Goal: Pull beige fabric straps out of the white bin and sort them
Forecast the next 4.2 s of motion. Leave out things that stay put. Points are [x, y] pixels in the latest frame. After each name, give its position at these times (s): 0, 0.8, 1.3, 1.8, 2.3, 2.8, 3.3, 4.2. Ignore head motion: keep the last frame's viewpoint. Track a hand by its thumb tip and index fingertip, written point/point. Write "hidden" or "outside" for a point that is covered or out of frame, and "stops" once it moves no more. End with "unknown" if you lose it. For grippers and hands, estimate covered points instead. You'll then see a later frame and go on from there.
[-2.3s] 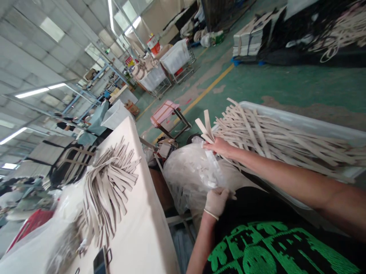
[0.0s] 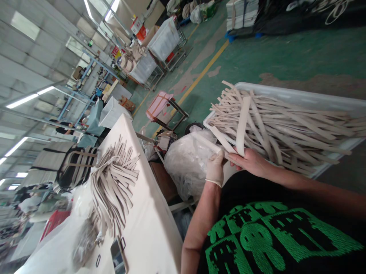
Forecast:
beige fabric straps: [232, 143] [237, 146] [232, 158] [232, 166] [239, 147] [237, 154] [244, 169] [236, 146]
left hand: [219, 148]/[223, 153] [225, 146]/[229, 150] [214, 148]/[218, 149] [208, 148]/[212, 150] [221, 158]/[228, 164] [207, 154]/[223, 155] [186, 149]/[187, 145] [247, 160]/[248, 161]
right hand: [227, 157]/[234, 164] [233, 157]/[239, 169] [230, 167]/[238, 178] [229, 173]/[237, 180] [225, 156]/[221, 155] [228, 168]/[233, 174] [245, 171]/[253, 178] [230, 143]/[227, 141]

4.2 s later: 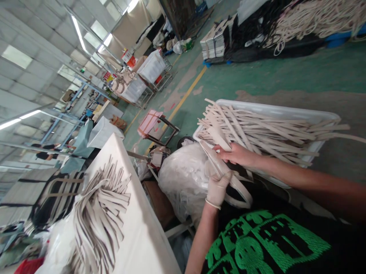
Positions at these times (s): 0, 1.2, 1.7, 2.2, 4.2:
beige fabric straps: [220, 158] [245, 91] [234, 120] hidden hidden
left hand: [231, 171]/[233, 171] [240, 172]/[230, 160] [212, 186]/[207, 179] [199, 195]/[198, 192] [205, 193]/[202, 184]
right hand: [214, 156]/[213, 154] [241, 112]/[248, 115] [244, 110]/[239, 108] [257, 134]/[261, 141] [256, 146]/[268, 154]

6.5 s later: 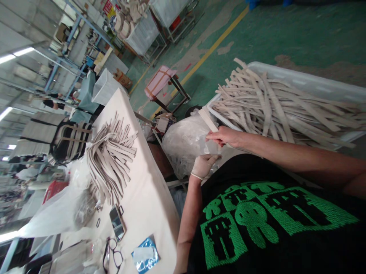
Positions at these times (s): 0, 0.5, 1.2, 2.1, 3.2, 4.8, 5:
beige fabric strap: [209, 122] [218, 132] [210, 149] [209, 156] [209, 155] [214, 151] [209, 149]
left hand: [219, 156]/[222, 157] [191, 138]/[197, 143] [186, 139]/[189, 138] [178, 139]/[182, 141] [179, 140]/[183, 143] [187, 143]/[191, 143] [192, 143]/[197, 143]
right hand: [201, 137]/[210, 142] [218, 144]/[215, 149] [219, 161]/[223, 167] unknown

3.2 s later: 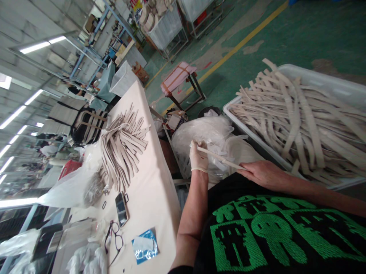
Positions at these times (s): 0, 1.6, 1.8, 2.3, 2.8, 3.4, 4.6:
beige fabric strap: [222, 160] [228, 156] [223, 154] [230, 157] [227, 153] [233, 146] [260, 140]
left hand: [192, 139]/[196, 144] [200, 143]/[204, 145] [205, 145]/[211, 145] [201, 144]/[208, 144] [203, 141]/[211, 142] [220, 138]/[225, 141] unknown
right hand: [237, 170]/[243, 176] [235, 157]/[229, 160] [227, 156]/[233, 166] [238, 160]/[246, 169] [235, 157]/[240, 162] [234, 150]/[240, 162] [256, 150]/[252, 163]

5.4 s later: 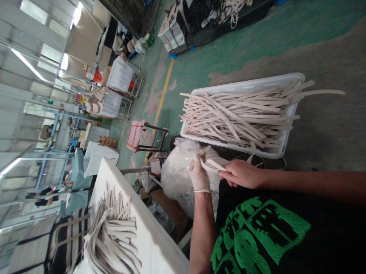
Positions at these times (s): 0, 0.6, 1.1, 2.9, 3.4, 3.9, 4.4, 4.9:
beige fabric strap: [213, 165] [220, 161] [223, 164] [219, 179] [220, 161] [220, 177] [198, 168] [206, 165]
left hand: [197, 154]/[201, 154] [205, 155]/[210, 154] [212, 158]/[217, 160] [209, 165]/[214, 166] [195, 158]/[209, 156] [165, 165]/[170, 158] [201, 172]/[210, 165] [226, 182]/[239, 189]
right hand: [215, 171]/[225, 184] [223, 165]/[232, 176] [225, 170]/[233, 182] [209, 167]/[203, 166] [220, 172]/[229, 179] [223, 175]/[238, 186] [199, 172]/[210, 173] [193, 161]/[203, 163]

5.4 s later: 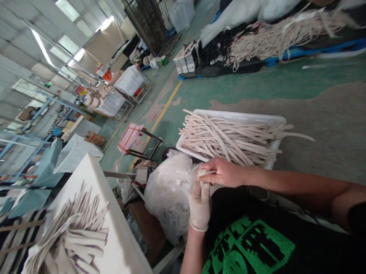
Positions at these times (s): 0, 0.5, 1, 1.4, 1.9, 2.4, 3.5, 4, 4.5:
beige fabric strap: [206, 175] [215, 166] [246, 160] [244, 137] hidden hidden hidden hidden hidden
beige fabric strap: hidden hidden hidden hidden hidden hidden [200, 200] [188, 184] [196, 189]
left hand: [207, 181]/[212, 178] [219, 182]/[218, 183] [180, 151]/[186, 152] [183, 139]/[182, 139] unknown
right hand: [198, 178]/[207, 181] [215, 162]/[217, 164] [277, 131]/[270, 131] [283, 124]/[282, 126] unknown

